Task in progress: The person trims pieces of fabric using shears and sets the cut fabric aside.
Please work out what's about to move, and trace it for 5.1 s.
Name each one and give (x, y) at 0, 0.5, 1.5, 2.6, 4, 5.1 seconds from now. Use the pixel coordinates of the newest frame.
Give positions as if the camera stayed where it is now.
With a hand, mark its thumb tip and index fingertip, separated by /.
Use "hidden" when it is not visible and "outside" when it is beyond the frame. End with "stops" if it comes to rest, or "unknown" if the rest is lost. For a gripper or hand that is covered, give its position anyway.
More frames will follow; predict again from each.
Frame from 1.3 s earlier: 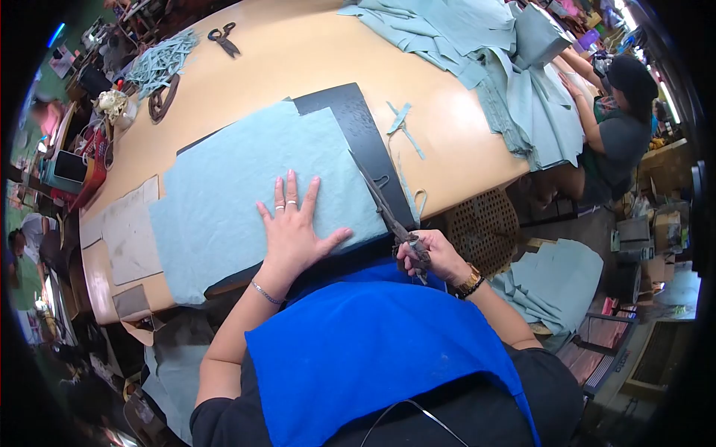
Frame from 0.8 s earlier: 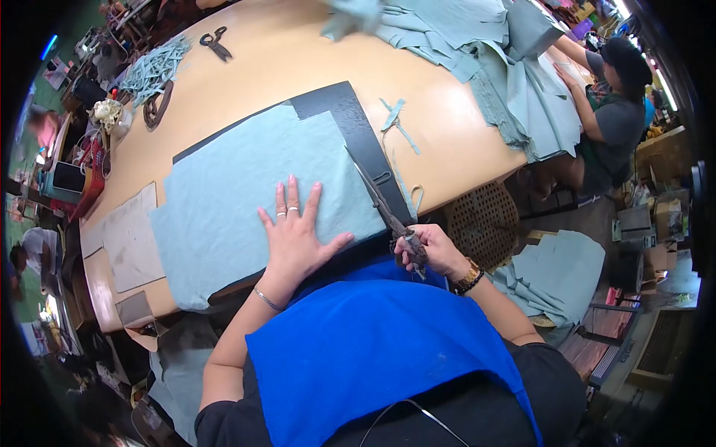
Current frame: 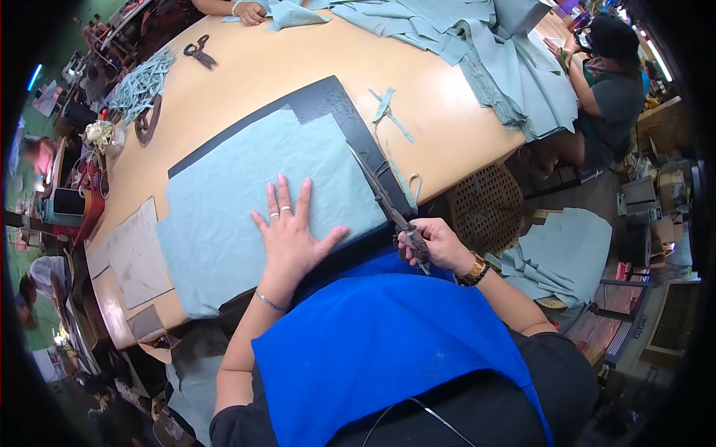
large dark metal shears: (392, 212) (394, 209) (397, 205) (458, 108) stops
light blue fabric panel with notched corners: (264, 207) (269, 208) (273, 214) (143, 276) stops
irregular light blue fabric piece with long arms: hidden hidden hidden hidden (373, 64) (243, 174)
thin light blue fabric trimmings: (386, 110) (386, 110) (386, 110) (411, 193) hidden hidden
left hand: (343, 232)/(306, 182) (349, 241)/(315, 189) (340, 257)/(324, 207) (233, 208)/(215, 188) (229, 212)/(208, 190) (206, 199)/(179, 190)
right hand: (400, 237)/(400, 244) (401, 233)/(399, 241) (400, 222)/(394, 228) (423, 213)/(416, 204) (313, 126)/(303, 117) (375, 166)/(374, 156)

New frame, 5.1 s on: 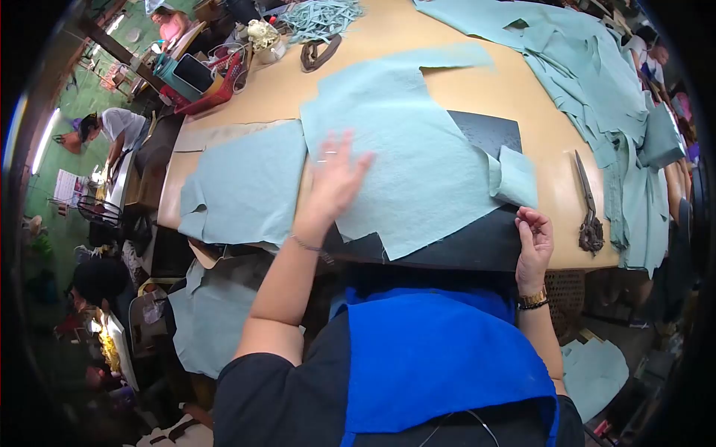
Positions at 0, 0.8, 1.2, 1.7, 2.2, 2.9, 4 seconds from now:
large dark metal shears: (588, 208) (589, 200) (588, 203) (589, 202) (589, 203) (589, 204) (523, 277)
light blue fabric panel with notched corners: (244, 186) (244, 186) (244, 186) (237, 182) (205, 147) (220, 158) (220, 158)
irregular light blue fabric piece with long arms: (403, 156) (423, 162) (418, 142) (406, 142) (406, 142) (391, 158) (360, 156)
left hand: (368, 158)/(339, 133) (369, 162)/(367, 121) (399, 165)/(389, 124) (295, 190)/(280, 191) (182, 114)/(185, 121) (375, 208)/(378, 159) (473, 206)/(486, 194)
right hand: (523, 223)/(527, 214) (590, 226)/(597, 220) (591, 231)/(594, 223) (593, 232)/(597, 224) (593, 234)/(596, 225) (592, 235)/(596, 227) (541, 310)/(520, 311)

